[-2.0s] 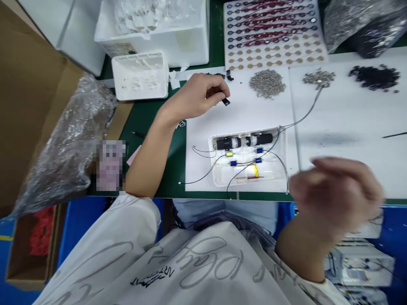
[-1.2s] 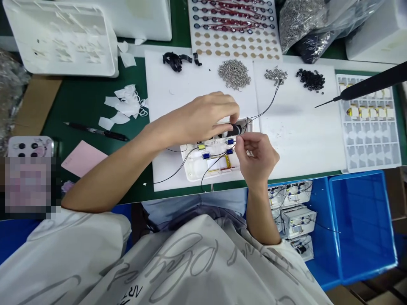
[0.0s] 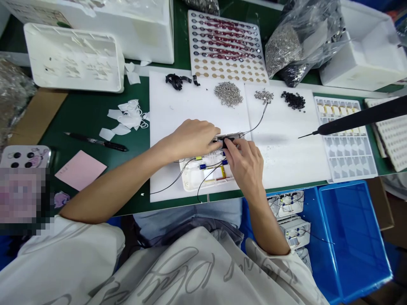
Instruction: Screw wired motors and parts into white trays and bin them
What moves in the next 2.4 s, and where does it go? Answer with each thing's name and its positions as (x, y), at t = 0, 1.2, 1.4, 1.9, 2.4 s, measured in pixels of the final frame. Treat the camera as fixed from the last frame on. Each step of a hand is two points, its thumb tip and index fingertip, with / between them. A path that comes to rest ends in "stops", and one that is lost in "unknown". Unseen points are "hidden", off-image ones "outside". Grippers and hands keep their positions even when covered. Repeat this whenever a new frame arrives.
left hand: (219, 143)/(209, 145) (214, 145)/(211, 139) (214, 144)/(211, 136) (213, 138)/(213, 123) (207, 117)/(206, 114)
right hand: (227, 149)/(226, 140) (230, 109)/(235, 107) (230, 108)/(236, 106) (224, 119)/(229, 118) (256, 125)/(253, 126)

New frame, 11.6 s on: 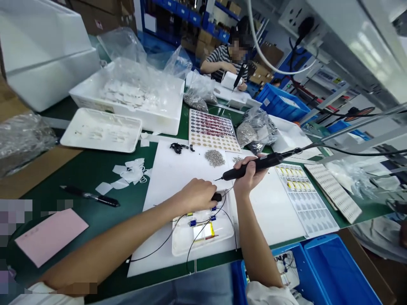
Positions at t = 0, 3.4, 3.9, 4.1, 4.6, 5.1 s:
black electric screwdriver: (254, 167) hidden hidden (263, 214) (253, 218) (250, 218)
left hand: (216, 202)/(208, 199) (229, 185)/(222, 180) (216, 200)/(207, 196) (215, 200)/(209, 195) stops

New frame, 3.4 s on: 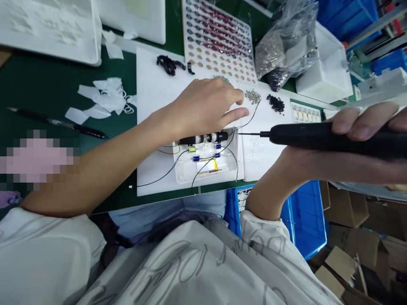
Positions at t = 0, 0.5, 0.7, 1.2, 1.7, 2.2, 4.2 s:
black electric screwdriver: hidden hidden (289, 149) (278, 152) (275, 152) (269, 147) hidden
left hand: (245, 116)/(234, 113) (223, 138)/(212, 133) (221, 137)/(213, 133) stops

